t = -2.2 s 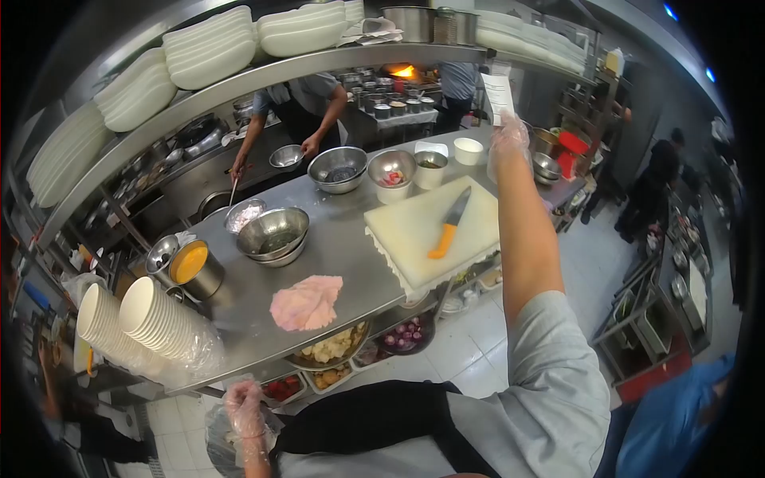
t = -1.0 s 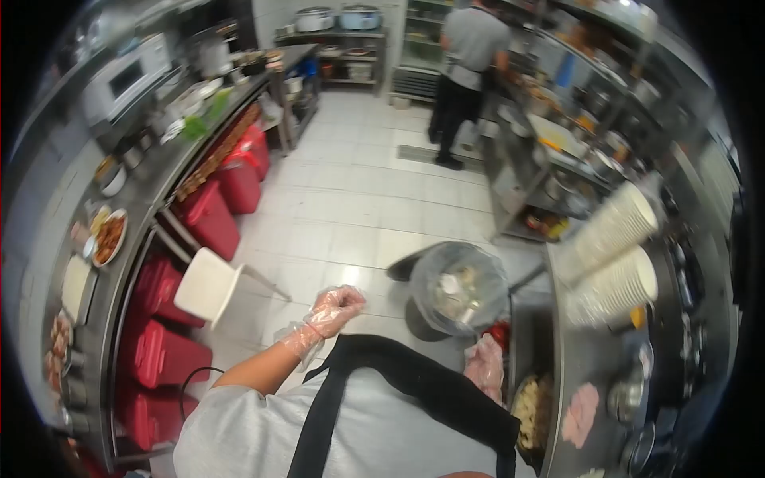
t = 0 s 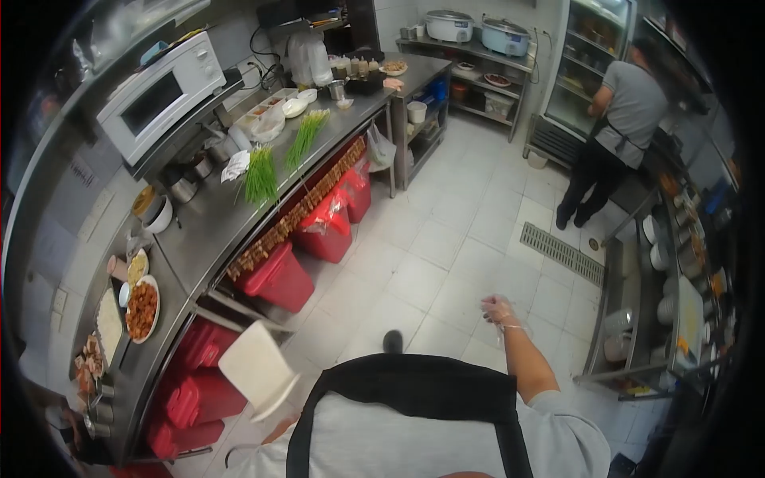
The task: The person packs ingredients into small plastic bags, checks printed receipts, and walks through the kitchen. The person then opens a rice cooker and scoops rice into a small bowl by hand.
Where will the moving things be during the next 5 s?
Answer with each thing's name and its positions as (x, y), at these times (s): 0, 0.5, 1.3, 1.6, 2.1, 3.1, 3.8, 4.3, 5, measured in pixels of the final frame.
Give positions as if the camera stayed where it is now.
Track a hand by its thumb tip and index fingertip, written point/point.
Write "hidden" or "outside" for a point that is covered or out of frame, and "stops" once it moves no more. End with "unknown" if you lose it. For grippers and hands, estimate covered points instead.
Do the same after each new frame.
small white bowl: hidden hidden (325, 54) (325, 54) (332, 51) (296, 69) (457, 48) (446, 57) (435, 45)
left hand: (310, 403)/(302, 399) (360, 217)/(352, 215) (384, 98)/(383, 96) (370, 32)/(369, 33) (353, 30)/(348, 31) (312, 48)/(312, 50) (450, 27)/(454, 32) (441, 35)/(448, 39) (440, 24)/(441, 28)
right hand: (484, 307)/(484, 308) (488, 271)/(490, 274) (457, 129)/(457, 131) (525, 120)/(523, 118) (540, 110)/(540, 111) (478, 85)/(476, 89) (462, 30)/(460, 30) (485, 11)/(485, 10) outside

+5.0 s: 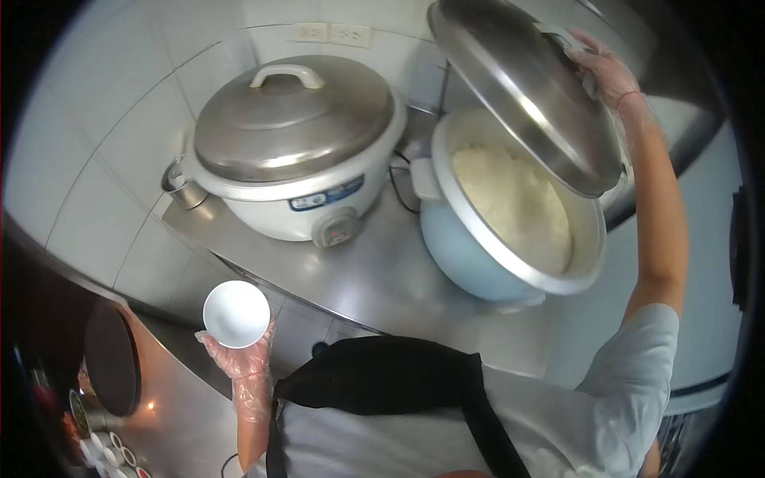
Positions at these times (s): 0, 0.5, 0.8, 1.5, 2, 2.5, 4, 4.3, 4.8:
small white bowl: (237, 314) (181, 320) (178, 324) (174, 352) (159, 343) (142, 300) (562, 177) stops
steel rice cooker lid: (528, 93) (291, 70) (298, 80) (512, 100) stops
translucent plastic rice paddle: (177, 167) (177, 167) (177, 167) (176, 175) (172, 175) hidden (559, 235) (567, 277) (564, 190)
left hand: (199, 335)/(221, 301) (136, 334)/(147, 305) (132, 335)/(142, 311) (130, 364)/(138, 338) (118, 357)/(123, 329) (69, 359)/(97, 292) (641, 250)/(594, 151) (638, 249)/(607, 159) (641, 246)/(605, 157)
right hand: (570, 50)/(566, 35) (318, 33)/(321, 22) (330, 49)/(329, 45) (185, 190)/(189, 183) (172, 166)/(175, 164) outside (564, 249)/(571, 249) (581, 298)/(586, 296) (590, 186)/(583, 185)

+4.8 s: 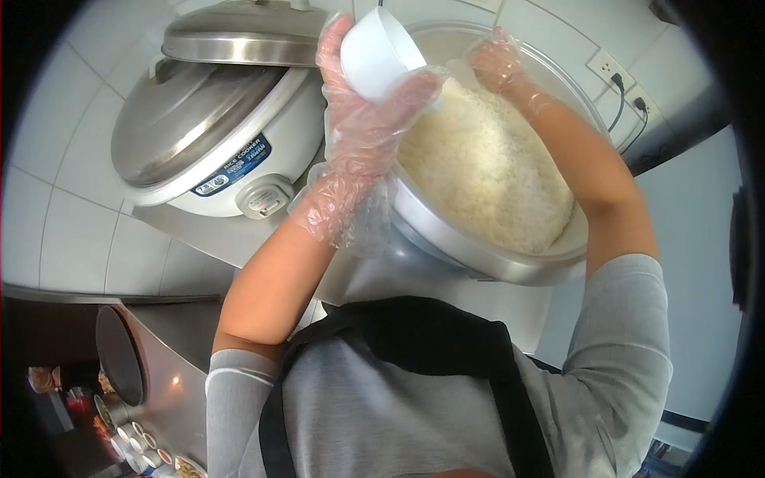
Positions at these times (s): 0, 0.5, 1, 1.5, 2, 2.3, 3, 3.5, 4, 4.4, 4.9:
small white bowl: (381, 55) (383, 56) (383, 59) (383, 57) (386, 58) (386, 59) (400, 63) (500, 87) (496, 92) (491, 95) (475, 89)
translucent plastic rice paddle: (458, 74) (452, 132) (448, 139) (452, 157) (425, 118) (450, 163) (537, 156) (529, 58) (559, 77) (558, 70) (553, 73)
left hand: (433, 76)/(355, 21) (425, 77)/(347, 26) (434, 79)/(348, 19) (424, 74)/(347, 26) (422, 78)/(350, 25) (440, 81)/(356, 21) (429, 67)/(357, 22) (432, 30)/(498, 40) (434, 34)/(494, 40) (424, 38)/(489, 43) (416, 29)/(475, 37)
right hand: (481, 61)/(478, 63) (485, 127)/(491, 131) (462, 143)/(472, 142) (488, 160)/(494, 165) (439, 108)/(439, 110) (475, 165)/(474, 161) (543, 160)/(541, 162) (569, 85)/(550, 54) (582, 108)/(574, 67) (575, 94)/(566, 61) (574, 91)/(559, 54)

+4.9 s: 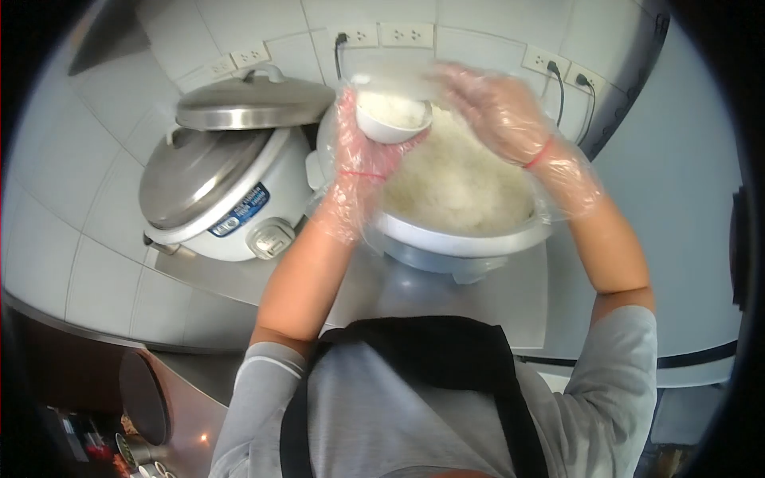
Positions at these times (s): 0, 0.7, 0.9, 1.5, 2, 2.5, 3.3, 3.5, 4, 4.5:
small white bowl: (393, 115) (371, 121) (371, 122) (374, 121) (377, 123) (379, 123) (395, 127) (391, 124) (380, 122) (378, 121)
translucent plastic rice paddle: (398, 81) (493, 141) (478, 166) (436, 79) (406, 55) (388, 99) (433, 28) (411, 62) (398, 93) (392, 68)
left hand: (339, 86)/(388, 77) (327, 107)/(353, 94) (329, 105)/(357, 92) (324, 102)/(370, 94) (323, 106)/(372, 85) (326, 112)/(370, 85) (340, 105)/(390, 94) (333, 102)/(387, 90) (323, 105)/(377, 91) (313, 104)/(373, 86)
right hand: (449, 86)/(434, 65) (508, 133)/(503, 139) (494, 164)/(495, 165) (479, 89)/(466, 64) (463, 69)/(436, 39) (447, 119)/(415, 98) (483, 65)/(470, 28) (463, 90)/(452, 54) (450, 111)/(429, 85) (457, 92)/(430, 67)

